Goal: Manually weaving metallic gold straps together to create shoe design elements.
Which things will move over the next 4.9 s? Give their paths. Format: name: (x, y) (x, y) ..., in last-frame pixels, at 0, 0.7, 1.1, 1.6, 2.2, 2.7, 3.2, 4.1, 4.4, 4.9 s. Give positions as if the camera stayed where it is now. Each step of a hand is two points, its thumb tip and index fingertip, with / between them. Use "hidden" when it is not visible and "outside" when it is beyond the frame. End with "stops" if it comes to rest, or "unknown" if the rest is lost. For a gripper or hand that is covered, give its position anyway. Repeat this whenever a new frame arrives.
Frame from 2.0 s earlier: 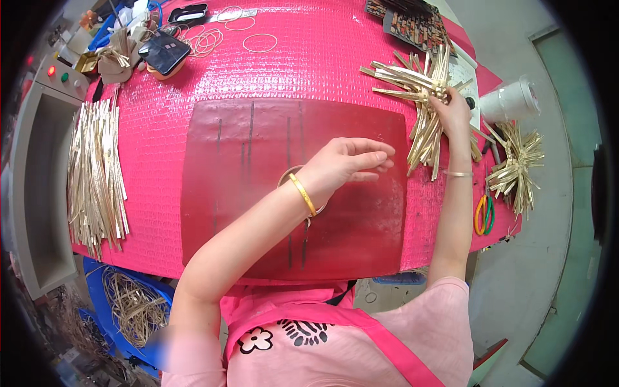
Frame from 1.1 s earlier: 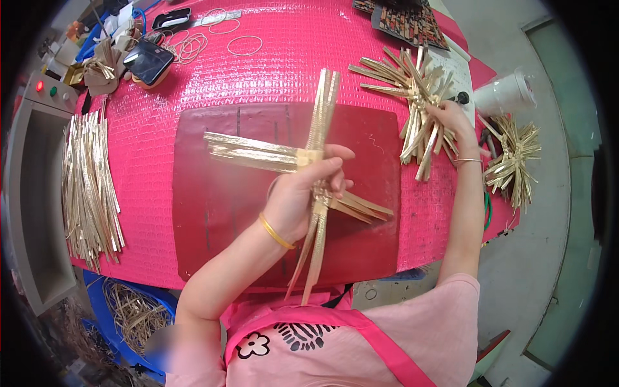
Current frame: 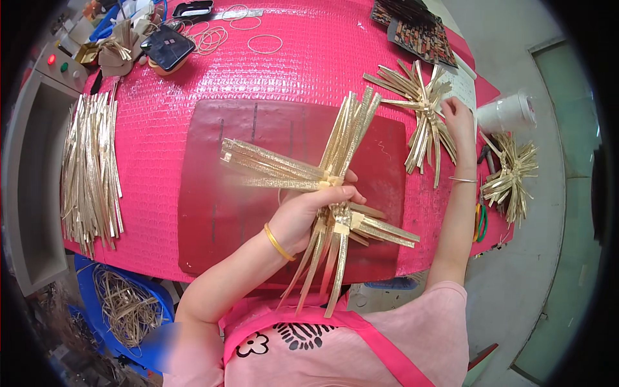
bunch of woven gold strap pieces: (335, 198) (341, 195) (347, 182) (341, 184) (343, 182) (339, 183) (342, 183) (432, 214) (533, 194) (502, 174)
left hand: (349, 190)/(353, 180) (352, 176)/(354, 171) (359, 168)/(366, 163) (337, 168)/(347, 159) (348, 168)/(352, 153) (344, 166)/(353, 152) (354, 168)/(363, 154) (412, 204)/(415, 205) (423, 219)/(422, 192) (354, 232)/(360, 217)
right hand: (438, 106)/(444, 107) (444, 111)/(450, 104) (357, 185)/(362, 154) (434, 117)/(441, 108) (375, 167)/(370, 144) (416, 110)/(426, 104) (415, 116)/(418, 108) (390, 234)/(390, 194) (533, 184)/(532, 176) (506, 160)/(520, 173)

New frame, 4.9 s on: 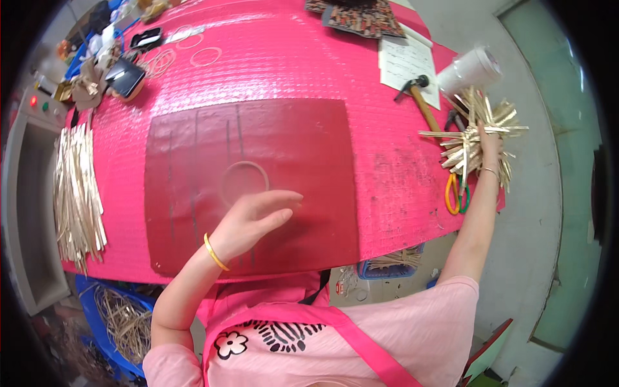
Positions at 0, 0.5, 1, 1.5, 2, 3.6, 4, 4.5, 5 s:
bunch of woven gold strap pieces: (476, 137) (455, 141) stops
roll of tape: (245, 184) (260, 179) (315, 162) (302, 162) stops
gold strap weaving piece: hidden hidden (102, 162) (148, 153) (134, 181) (156, 186) (151, 193) (151, 186) (150, 186)
taped pair of gold straps: hidden hidden (89, 169) (108, 207) (108, 207) (203, 152) (205, 166) hidden hidden
taped pair of gold straps: hidden hidden hidden (123, 241) (120, 221) stops
left hand: (289, 214)/(298, 200) (139, 190)/(141, 179) (106, 184)/(104, 183) (147, 165)/(142, 163) (129, 192)/(137, 185) (150, 190)/(155, 187) (145, 198)/(150, 192) (146, 199)/(142, 190) (142, 200)/(138, 194)
right hand: (479, 123)/(499, 135) (247, 208)/(255, 193) (320, 184)/(321, 171) (187, 207)/(188, 193) (136, 172)/(135, 173) (169, 184)/(169, 181) (165, 200)/(164, 192) (157, 187)/(156, 189) (157, 201)/(160, 203)

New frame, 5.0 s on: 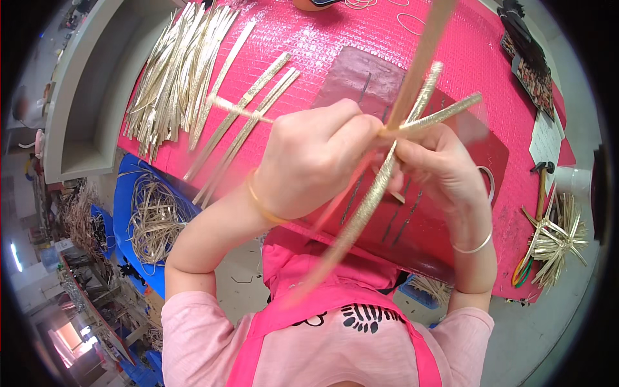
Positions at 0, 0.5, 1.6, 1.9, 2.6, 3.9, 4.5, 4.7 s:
gold strap weaving piece: (390, 132) (380, 125) (386, 128) (372, 134) (379, 124) (380, 132) (379, 131) (379, 119)
left hand: (367, 139)/(369, 129) (371, 135)/(359, 130) (373, 140)/(360, 141) (364, 151)/(369, 149) (363, 133)/(360, 128) (364, 141)/(367, 140) (364, 150)/(367, 143) (369, 131)/(367, 129)
right hand: (392, 154)/(377, 152) (388, 133)/(390, 126) (386, 139)/(378, 136) (376, 147)/(375, 134) (380, 143)/(384, 136) (378, 145)/(377, 140) (387, 145)/(380, 136) (392, 135)/(397, 124)

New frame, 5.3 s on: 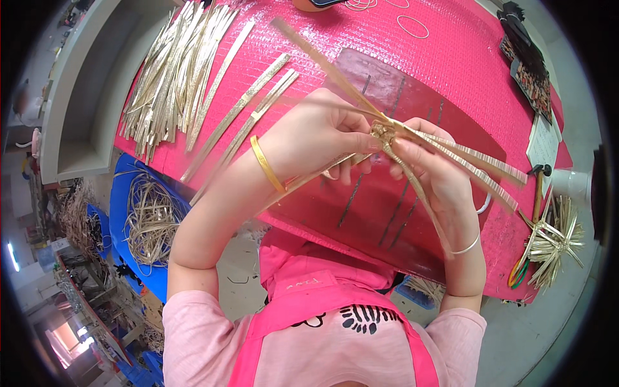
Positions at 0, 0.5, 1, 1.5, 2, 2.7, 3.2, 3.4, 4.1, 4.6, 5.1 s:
roll of tape: (483, 198) (483, 198) (483, 198) (483, 198) (483, 198) (483, 198) (483, 198) (474, 186) (462, 193) (487, 199) (441, 186)
gold strap weaving piece: (384, 132) (391, 128) (379, 127) (380, 115) (378, 103) (397, 126) (393, 127) (387, 135) (424, 181) (387, 135) (389, 136)
left hand: (379, 143)/(366, 157) (374, 153)/(371, 145) (367, 143)/(372, 147) (369, 146)/(369, 137) (371, 113)/(376, 125) (390, 144)/(388, 149) (388, 153)/(387, 153) (384, 155)/(383, 160) (409, 200)/(415, 201) (381, 160)/(385, 162) (383, 166)/(392, 159)
right hand: (396, 143)/(392, 132) (395, 147)/(389, 141) (381, 140)/(378, 133) (385, 139)/(378, 132) (389, 124)/(390, 109) (405, 109)/(399, 114) (406, 147)/(403, 156) (458, 177)/(465, 172) (454, 191)/(463, 186) (446, 177)/(446, 178) (392, 164)/(393, 167)

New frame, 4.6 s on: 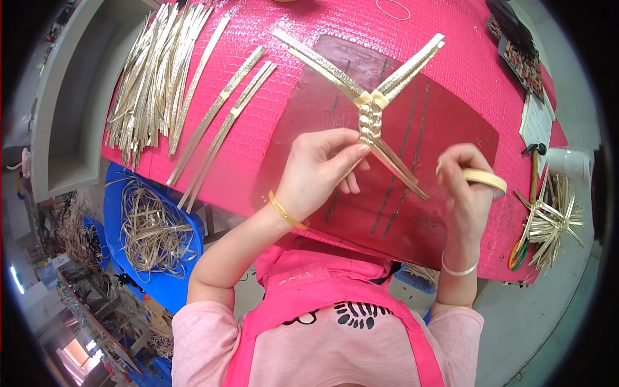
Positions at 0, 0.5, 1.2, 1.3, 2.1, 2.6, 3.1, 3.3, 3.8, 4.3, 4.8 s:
roll of tape: (482, 182) (428, 170) (422, 188) (418, 196) (413, 191) (402, 197) (393, 194) (395, 196) (396, 205) (403, 200) (488, 272)
gold strap weaving piece: (369, 120) (372, 120) (396, 145) (401, 150) (350, 146) (358, 143) (369, 157) (365, 157) (347, 150) (346, 135) (338, 138)
left hand: (365, 147)/(370, 148) (368, 152)/(378, 144) (351, 159)/(359, 148) (357, 156)/(368, 147) (340, 165)/(347, 154) (325, 160)/(337, 149) (340, 164)/(335, 144) (335, 187)/(334, 168) (329, 175)/(340, 161) (343, 160)/(346, 153) (323, 139)/(317, 136)
right hand: (436, 159)/(436, 161) (376, 150)/(379, 153) (373, 171)/(377, 154) (382, 177)/(384, 153) (359, 168)/(371, 163) (354, 173)/(360, 174) (349, 178)/(353, 162) (345, 174)/(350, 162) (346, 177)/(357, 170) (354, 163)/(364, 164) (460, 248)/(473, 249)

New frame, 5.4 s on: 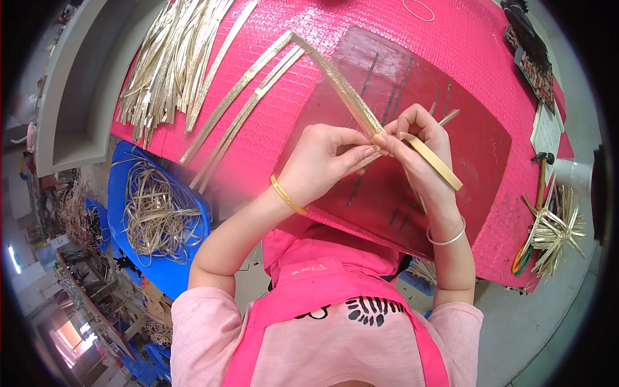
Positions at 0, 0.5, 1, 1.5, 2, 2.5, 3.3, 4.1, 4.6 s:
roll of tape: (431, 162) (452, 196) (418, 182) (414, 199) (439, 198) (418, 177) (423, 189) (437, 183) (458, 159)
gold strap weaving piece: (384, 141) (385, 128) (380, 134) (384, 140) (383, 128) (384, 132) (379, 151) (396, 127) (385, 102)
left hand: (370, 152)/(371, 147) (365, 139)/(372, 140) (364, 157)/(372, 148) (363, 160)/(371, 154) (359, 145)/(368, 140) (367, 158)/(373, 149) (370, 162)/(374, 152) (375, 159)/(379, 140) (379, 135)/(390, 130)
right hand: (382, 133)/(400, 135) (433, 163)/(416, 159) (413, 149)/(405, 135) (387, 162)/(401, 142) (400, 166)/(405, 173) (379, 148)/(381, 160) (379, 168)/(387, 159) (385, 155)/(393, 157) (445, 179)/(445, 150)

